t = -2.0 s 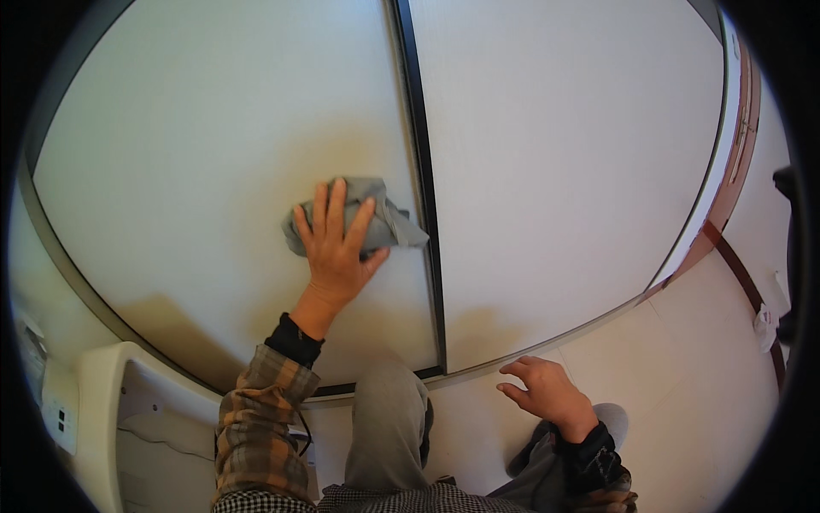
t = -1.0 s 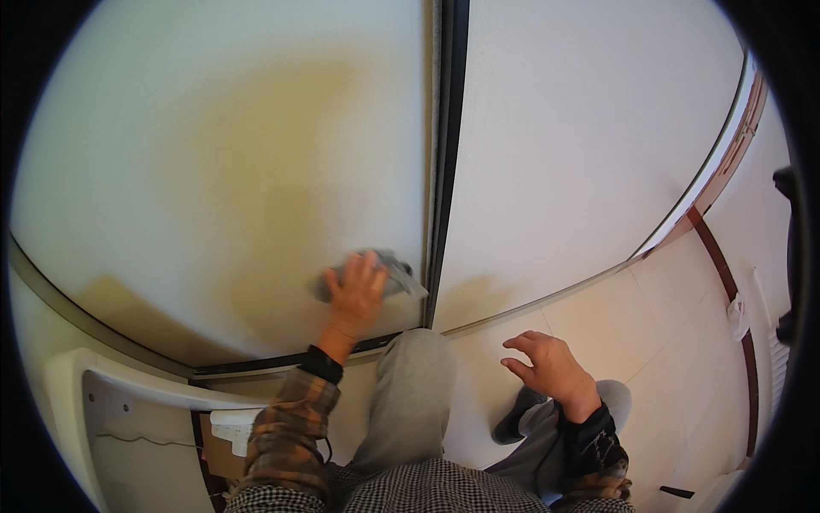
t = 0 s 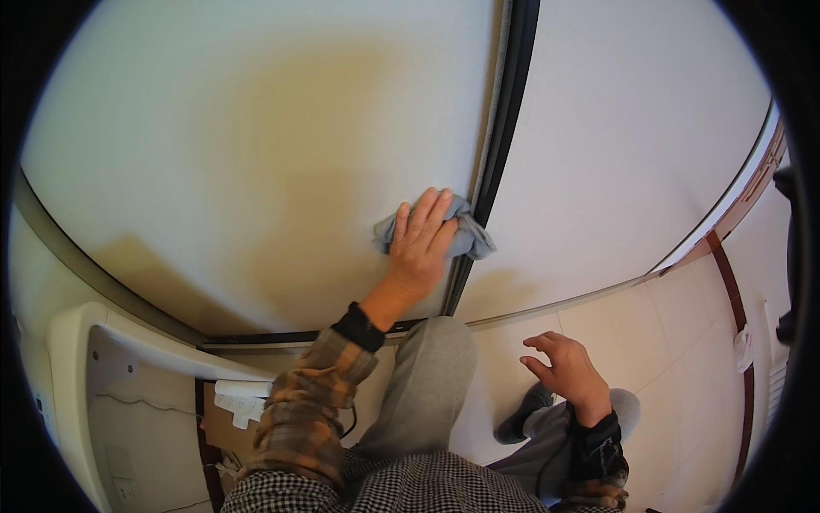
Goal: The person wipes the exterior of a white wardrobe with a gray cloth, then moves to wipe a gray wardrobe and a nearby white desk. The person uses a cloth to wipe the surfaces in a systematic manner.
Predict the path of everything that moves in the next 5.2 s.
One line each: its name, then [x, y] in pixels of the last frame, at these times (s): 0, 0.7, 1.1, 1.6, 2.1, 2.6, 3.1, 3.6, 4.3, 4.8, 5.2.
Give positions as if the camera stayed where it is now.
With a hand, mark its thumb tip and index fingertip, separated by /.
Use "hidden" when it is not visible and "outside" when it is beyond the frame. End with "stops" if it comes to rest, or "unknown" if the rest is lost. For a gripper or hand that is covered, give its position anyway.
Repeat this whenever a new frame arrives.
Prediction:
gray cloth: [438, 227] [346, 219] [371, 241] outside outside [403, 43] outside outside outside hidden outside
white sliding wardrobe door with black frame: [275, 96] [268, 93] [241, 55] outside outside outside outside outside outside outside outside
left hand: [441, 235]/[451, 219] [379, 230]/[335, 199] [386, 253]/[358, 227] [375, 26]/outside [401, 14]/outside [380, 69]/[459, 20] unknown
right hand: [526, 361]/[530, 347] [509, 359]/[513, 345] [494, 353]/[498, 339] [495, 352]/[498, 335] [492, 366]/[495, 347] [486, 367]/[490, 349] [481, 344]/[484, 330] [476, 339]/[479, 328] [469, 342]/[473, 331] [461, 339]/[464, 327] [464, 346]/[467, 333]

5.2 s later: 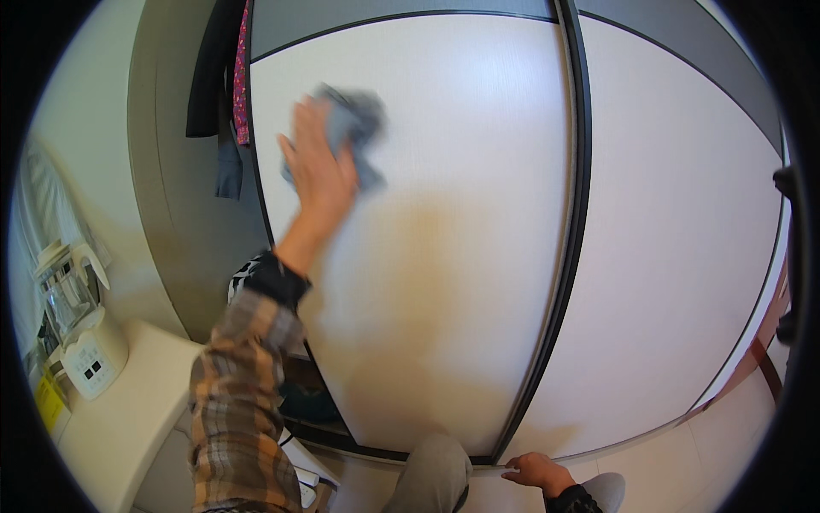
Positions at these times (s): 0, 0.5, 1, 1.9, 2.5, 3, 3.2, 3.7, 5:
gray cloth: [343, 135] [319, 262] [318, 267] [423, 345] [314, 364] [469, 358] [428, 329] [414, 355] [389, 418]
white sliding wardrobe door with black frame: [416, 103] [412, 101] [410, 104] [416, 138] [415, 154] [413, 128] [411, 108] [410, 122] [418, 261]
left hand: [341, 145]/[323, 104] [324, 266]/[289, 239] [321, 276]/[287, 252] [420, 353]/[440, 337] [325, 361]/[296, 362] [467, 364]/[474, 342] [440, 337]/[417, 313] [413, 363]/[401, 339] [379, 408]/[381, 401]
right hand: [502, 477]/[507, 468] [500, 481]/[506, 472] [511, 486]/[517, 475] [515, 492]/[522, 480] [521, 495]/[527, 483] [515, 496]/[521, 484] [512, 495]/[519, 482] [520, 498]/[527, 486] [521, 501]/[524, 486]

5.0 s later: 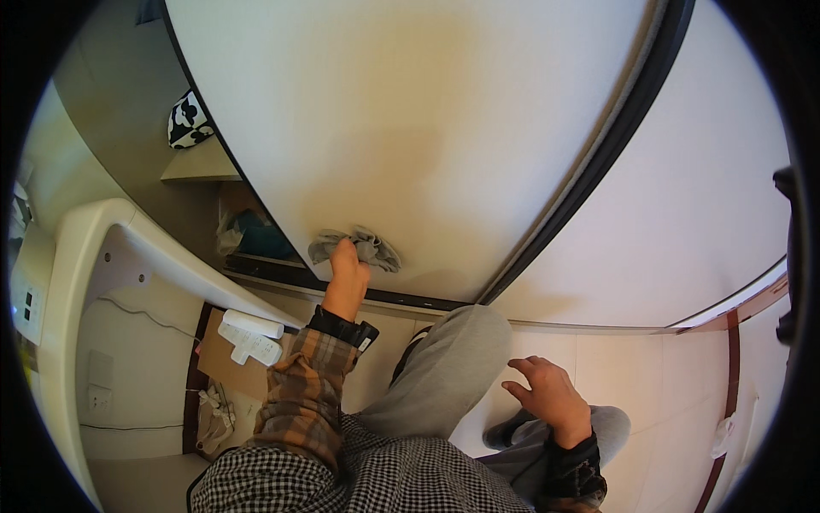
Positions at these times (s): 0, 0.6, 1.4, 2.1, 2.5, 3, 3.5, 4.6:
gray cloth: [359, 249] [310, 263] [374, 256] [370, 260] [385, 271] [444, 286] [328, 278] [423, 311]
white sliding wardrobe door with black frame: [404, 38] [397, 52] [421, 79] [409, 79] [410, 96] [499, 191] stops
left hand: [347, 236]/[350, 228] [303, 250]/[300, 250] [363, 243]/[367, 234] [373, 254]/[366, 246] [382, 273]/[382, 265] [432, 279]/[431, 275] [327, 266]/[326, 267] [430, 309]/[425, 300]
right hand: [508, 385]/[514, 365] [511, 388]/[517, 368] [512, 396]/[519, 374] [519, 404]/[525, 380] [518, 403]/[524, 380] [520, 400]/[527, 378] [520, 401]/[527, 377] [546, 434]/[559, 411]

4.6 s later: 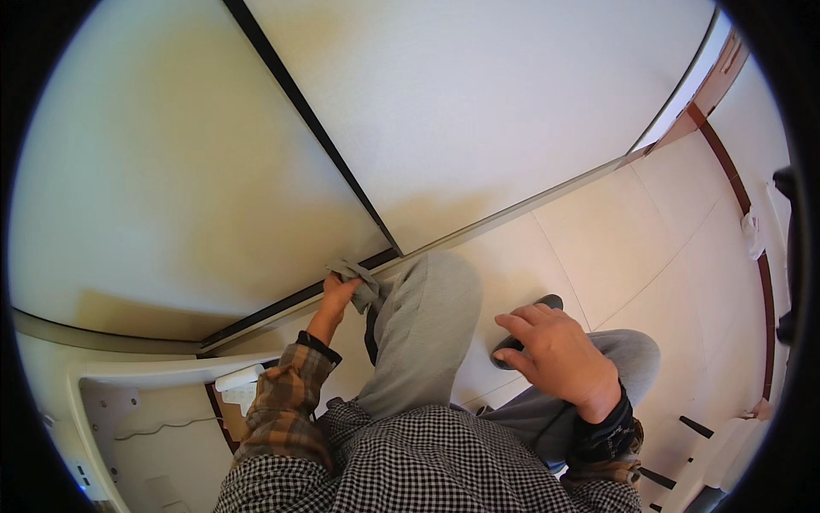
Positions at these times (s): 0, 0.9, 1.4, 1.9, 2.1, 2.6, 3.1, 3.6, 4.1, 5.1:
gray cloth: [356, 280] [417, 218] [469, 168] [658, 229] [682, 250] [707, 286] [652, 316] [611, 318] [597, 316] hidden
left hand: [359, 275]/[354, 268] [440, 238]/[439, 229] [453, 163]/[463, 149] [648, 240]/[674, 201] [690, 280]/[709, 223] [689, 295]/[709, 254] [647, 361]/[659, 303] [609, 319]/[592, 303] [598, 326]/[598, 299] unknown
right hand: [503, 355]/[504, 323] [516, 322]/[525, 296] [577, 334]/[587, 299] [676, 292]/[652, 256] [690, 299]/[678, 256] [725, 342]/[708, 294] [651, 337]/[650, 321] [615, 332]/[615, 321] [595, 331]/[603, 313] unknown

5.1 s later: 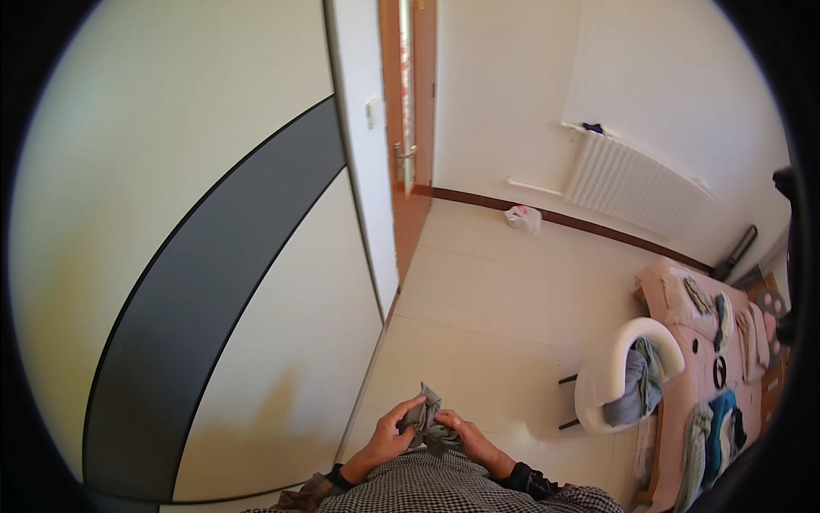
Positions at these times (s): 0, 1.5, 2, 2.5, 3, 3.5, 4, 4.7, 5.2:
gray cloth: [430, 422] [666, 451] [689, 469] hidden hidden hidden hidden hidden hidden
left hand: [416, 430]/[423, 397] [652, 456]/[672, 444] [678, 474]/[697, 458] unknown
right hand: [452, 417]/[431, 417] [671, 448]/[680, 440] [689, 471]/[700, 465] unknown

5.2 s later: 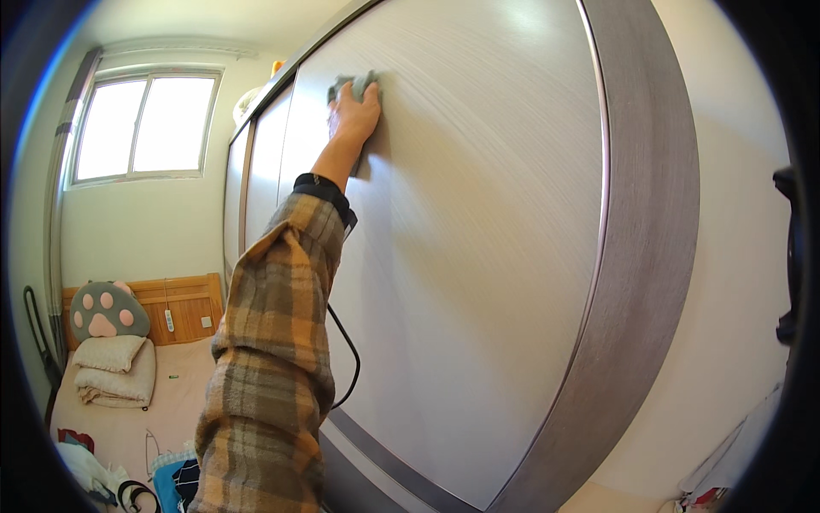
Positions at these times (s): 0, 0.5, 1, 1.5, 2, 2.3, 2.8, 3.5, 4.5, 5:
gray cloth: [355, 105] [493, 62] [461, 166] [343, 161] [278, 252] [344, 267] [345, 241] [535, 199] [448, 419] [392, 345]
gray sliding wardrobe door with stripes: [429, 295] [429, 295] [429, 295] [430, 273] [435, 290] [426, 289] [426, 291] [434, 311] [428, 289] [428, 289]
left hand: [387, 78]/[361, 68] [501, 105]/[495, 54] [425, 195]/[438, 152] [340, 189]/[329, 162] [285, 242]/[275, 244] [346, 294]/[335, 265] [369, 267]/[352, 230] [524, 261]/[544, 196] [428, 429]/[460, 429] [385, 369]/[392, 339]
right hand: outside/[548, 502] outside/[555, 500] outside/[558, 499] outside/[557, 501] outside outside outside outside/[564, 512] outside/[553, 504] outside/[572, 512]

